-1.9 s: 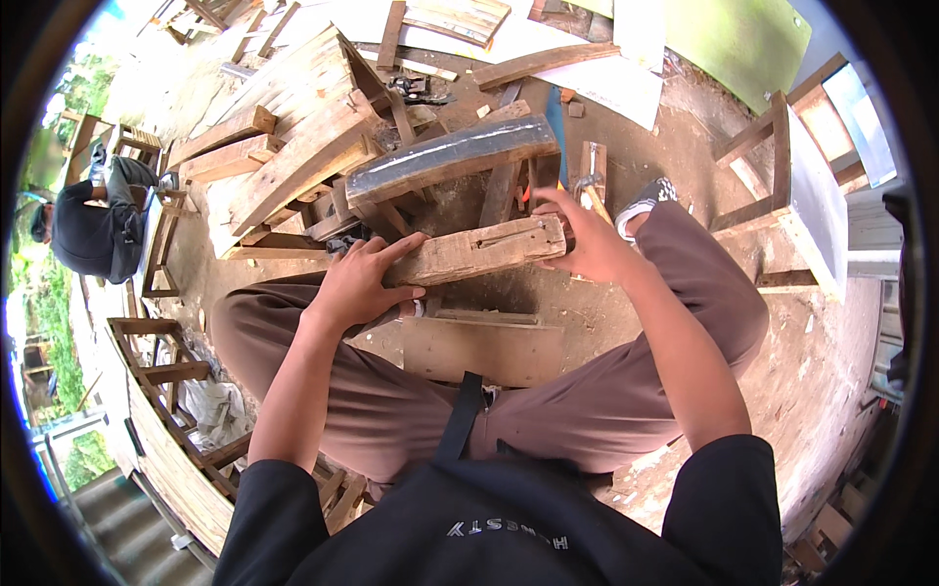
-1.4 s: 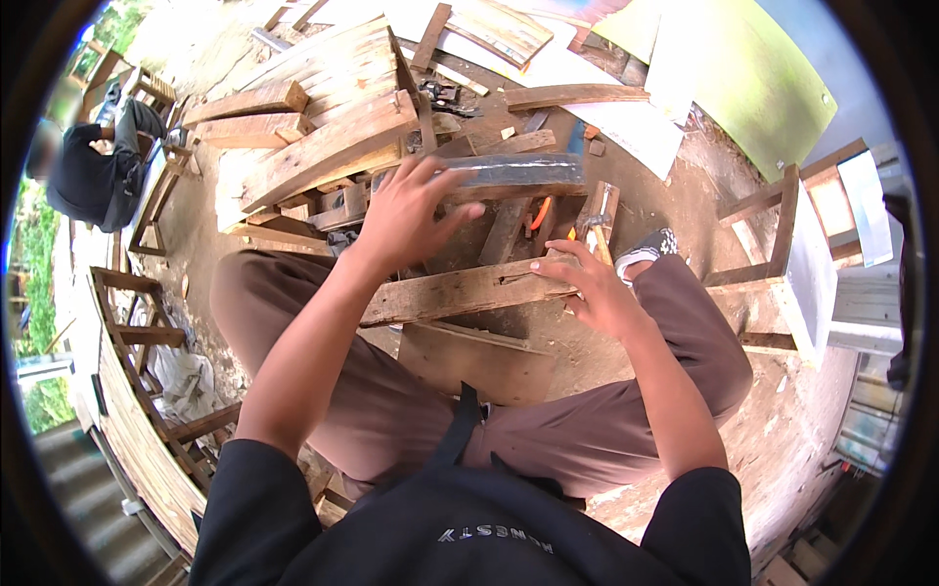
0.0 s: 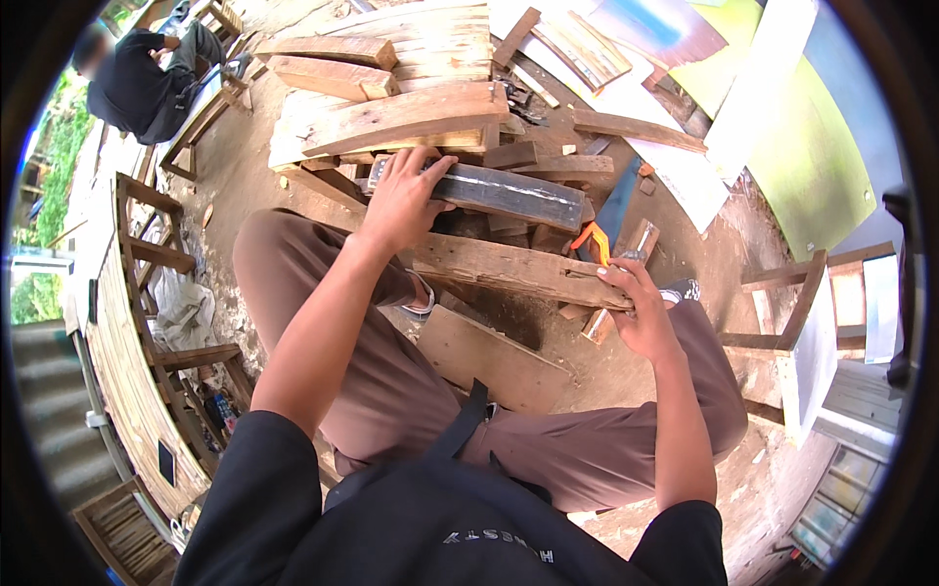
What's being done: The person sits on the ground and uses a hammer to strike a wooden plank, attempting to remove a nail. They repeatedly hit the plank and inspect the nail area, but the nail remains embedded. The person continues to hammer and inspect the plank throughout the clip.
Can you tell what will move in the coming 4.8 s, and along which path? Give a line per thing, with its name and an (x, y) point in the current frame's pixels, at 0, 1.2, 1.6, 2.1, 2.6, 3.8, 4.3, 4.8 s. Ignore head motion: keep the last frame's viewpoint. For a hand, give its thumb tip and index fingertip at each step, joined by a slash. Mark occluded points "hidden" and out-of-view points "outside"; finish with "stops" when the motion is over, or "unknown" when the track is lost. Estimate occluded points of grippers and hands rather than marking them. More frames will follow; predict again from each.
brown wooden beam with a split: (516, 272) (512, 271) (466, 257) (475, 252) (472, 254) (468, 261) (467, 264) (461, 269)
left hand: (446, 207)/(454, 159) (433, 239)/(429, 242) (382, 230)/(383, 229) (389, 221)/(381, 221) (389, 220)/(375, 230) (383, 222)/(372, 232) (378, 228)/(367, 237) (375, 235)/(363, 247)
right hand: (611, 311)/(601, 273) (606, 307)/(594, 270) (567, 295)/(545, 254) (558, 290)/(575, 240) (562, 296)/(567, 248) (561, 309)/(565, 265) stops

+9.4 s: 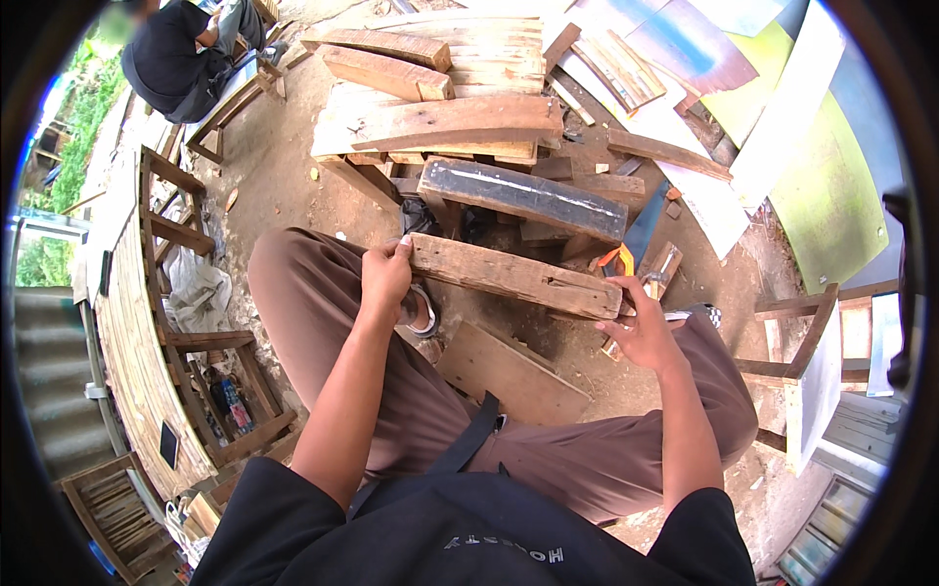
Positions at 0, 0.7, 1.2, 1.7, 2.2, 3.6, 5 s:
left hand: (405, 235)/(414, 246) (402, 234)/(410, 246) (396, 235)/(407, 245) (399, 231)/(407, 241) (396, 232)/(403, 242) (395, 229)/(401, 241) (386, 243)/(392, 259)
right hand: (598, 323)/(609, 283) (592, 328)/(605, 281) (600, 324)/(604, 282) (596, 326)/(607, 280) (592, 330)/(604, 286) (589, 333)/(601, 287) (584, 337)/(594, 288)

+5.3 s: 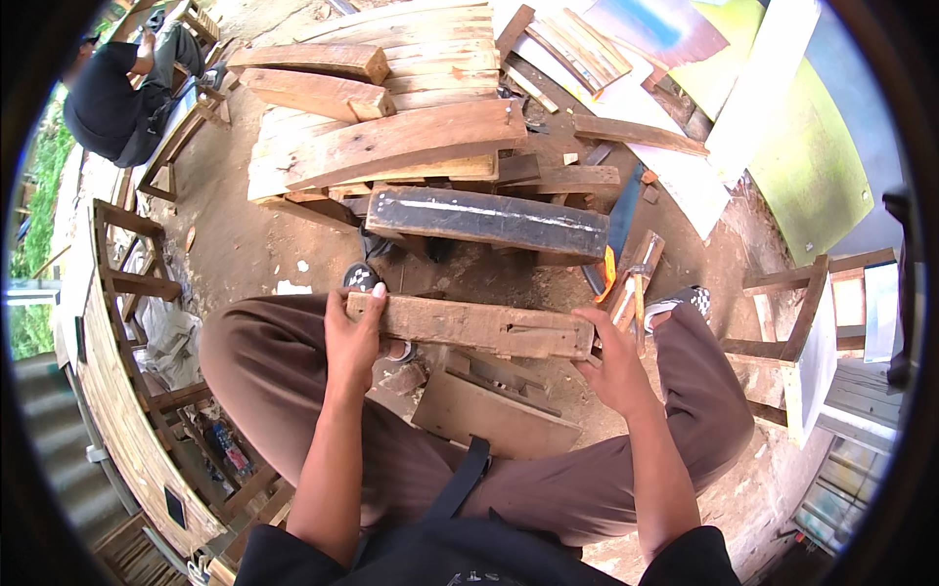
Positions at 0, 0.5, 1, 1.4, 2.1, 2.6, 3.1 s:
brown wooden beam with a split: (469, 325) (474, 326) (478, 306) (478, 292) (477, 294) (477, 309) (468, 302)
left hand: (378, 286)/(368, 294) (376, 286)/(366, 291) (378, 268)/(366, 273) (379, 254)/(368, 257) (377, 250)/(367, 258) (373, 271)/(365, 279) (362, 271)/(358, 279)
right hand: (575, 364)/(581, 315) (591, 364)/(586, 313) (599, 346)/(593, 292) (602, 332)/(595, 281) (603, 323)/(605, 276) (603, 316)/(602, 272) (601, 311)/(601, 270)

